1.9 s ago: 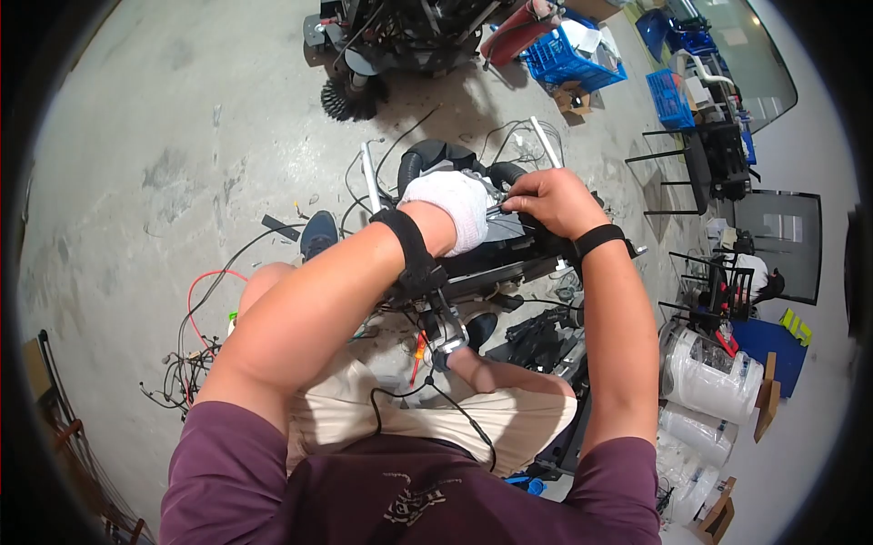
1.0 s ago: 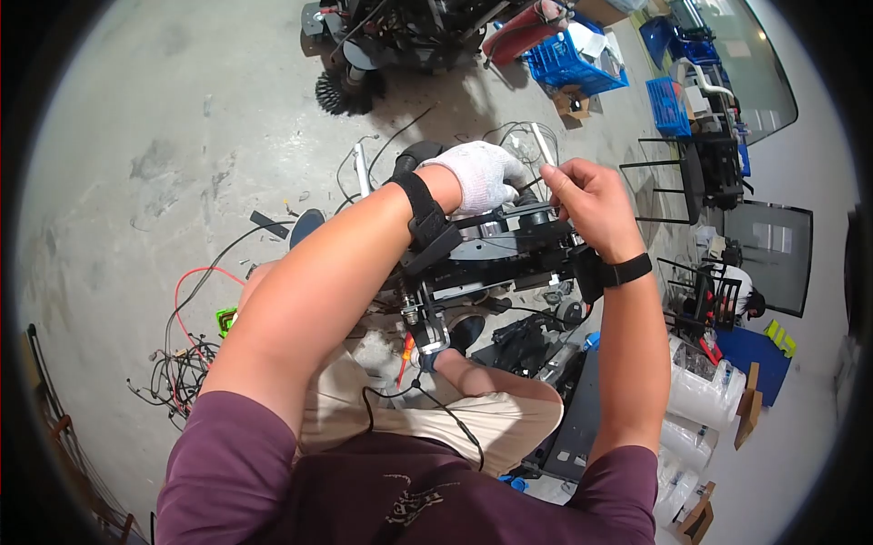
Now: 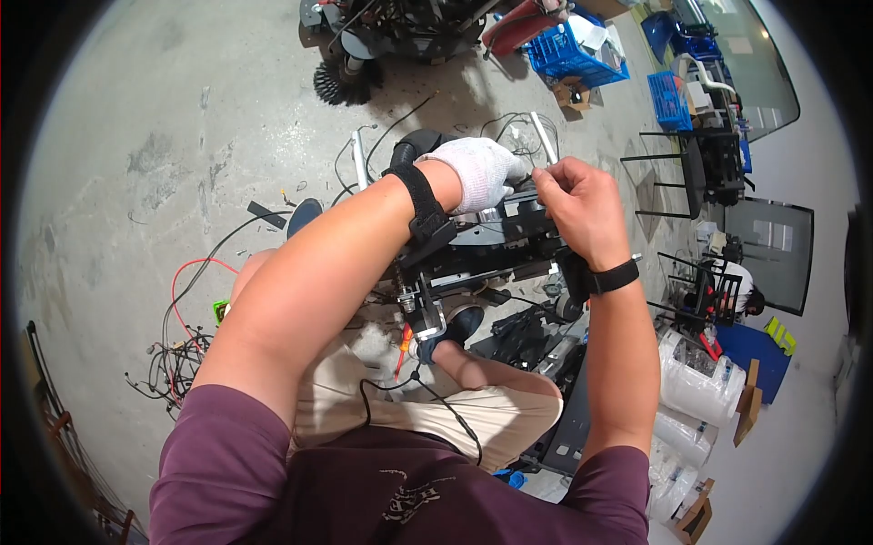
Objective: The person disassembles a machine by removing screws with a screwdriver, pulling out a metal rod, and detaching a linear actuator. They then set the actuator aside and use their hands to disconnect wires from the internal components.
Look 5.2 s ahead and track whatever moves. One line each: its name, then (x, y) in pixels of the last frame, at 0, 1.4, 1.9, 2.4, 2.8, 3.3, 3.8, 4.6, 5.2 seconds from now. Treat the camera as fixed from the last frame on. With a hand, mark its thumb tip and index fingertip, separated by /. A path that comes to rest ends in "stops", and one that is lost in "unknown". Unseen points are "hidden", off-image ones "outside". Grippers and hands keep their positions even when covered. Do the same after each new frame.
black metal machine assembly: (480, 238) (498, 243) (493, 251) (503, 244) (494, 240) stops
thin metal rod: (525, 180) (580, 219) hidden hidden hidden (473, 300) stops
left hand: (501, 187)/(513, 181) (556, 190)/(522, 172) (548, 190)/(522, 174) (539, 196)/(537, 187) (528, 161)/(544, 157) (483, 174)/(501, 184) (481, 172)/(501, 180) (490, 179)/(508, 180) (484, 185)/(506, 178)
right hand: (538, 174)/(543, 186) (589, 225)/(583, 217) (550, 200)/(557, 180) (569, 295)/(569, 288) (509, 293)/(499, 295) (486, 297)/(479, 295) (483, 298)/(477, 296) stops

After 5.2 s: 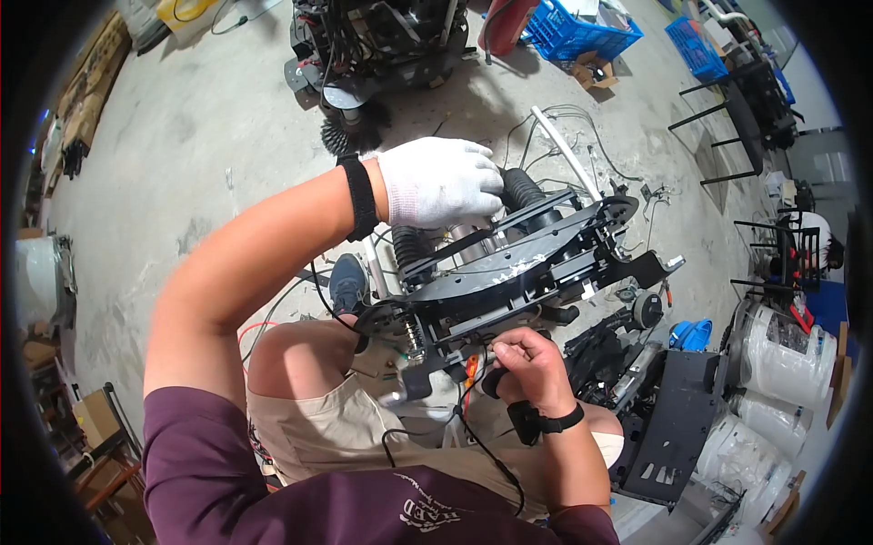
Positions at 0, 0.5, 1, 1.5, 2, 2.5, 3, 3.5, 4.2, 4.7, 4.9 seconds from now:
left hand: (468, 218)/(492, 203) (475, 209)/(494, 186) (472, 224)/(462, 203) (497, 219)/(457, 222) (437, 188)/(449, 178) (454, 193)/(485, 196) (456, 194)/(480, 194) (481, 203)/(503, 200) (466, 197)/(485, 193) stops
right hand: (496, 349)/(495, 346) (500, 355)/(499, 352) (499, 362)/(497, 357) (489, 376)/(488, 371) (486, 384)/(487, 378) (484, 373)/(486, 366) (483, 371)/(485, 365) (485, 372)/(486, 368) (491, 380)/(491, 371) stops

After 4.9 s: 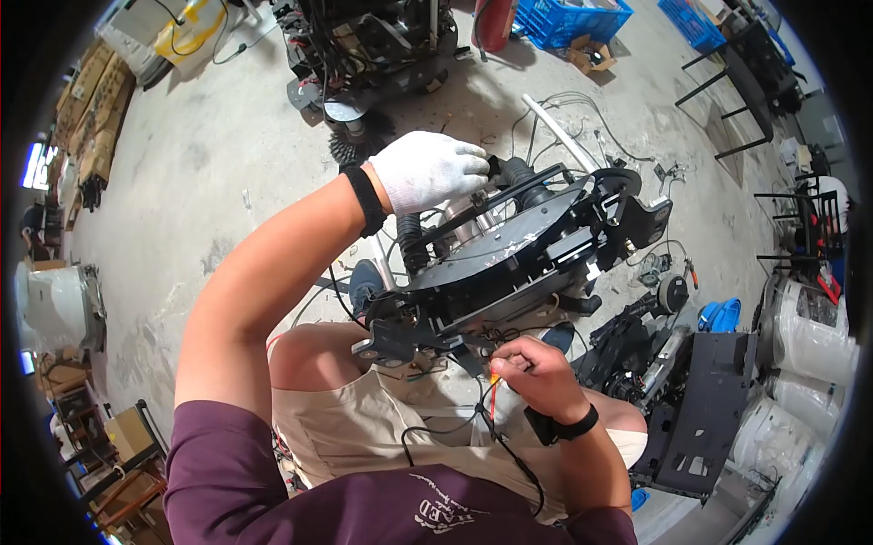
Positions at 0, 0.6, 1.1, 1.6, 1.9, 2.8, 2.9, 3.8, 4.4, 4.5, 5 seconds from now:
left hand: (458, 185)/(479, 179) (461, 189)/(482, 181) (482, 199)/(509, 181) (457, 188)/(473, 183) (447, 190)/(474, 187) (451, 196)/(475, 191) (448, 192)/(472, 187) (457, 196)/(477, 184) (463, 203)/(465, 176) (460, 209)/(455, 187) (488, 208)/(438, 218)

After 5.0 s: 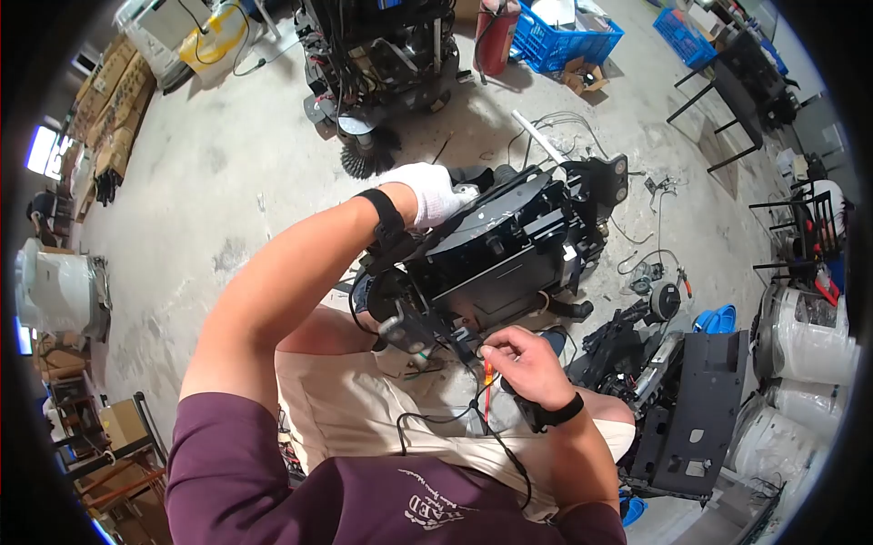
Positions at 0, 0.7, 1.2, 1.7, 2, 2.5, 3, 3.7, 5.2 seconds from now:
left hand: (473, 195)/(432, 207) (442, 222)/(473, 191) (417, 245)/(449, 213) (336, 193)/(339, 174) (318, 287)/(326, 247) (475, 361)/(495, 324) (476, 341)/(488, 310) (518, 398)/(528, 370) (513, 394)/(521, 372)
right hand: (486, 352)/(488, 348) (498, 375)/(500, 366) (499, 363)/(502, 356) (552, 333)/(541, 325) (639, 353)/(561, 299) outside/(704, 492) (700, 489)/(695, 472) (512, 520)/(516, 516) (509, 529)/(510, 520)

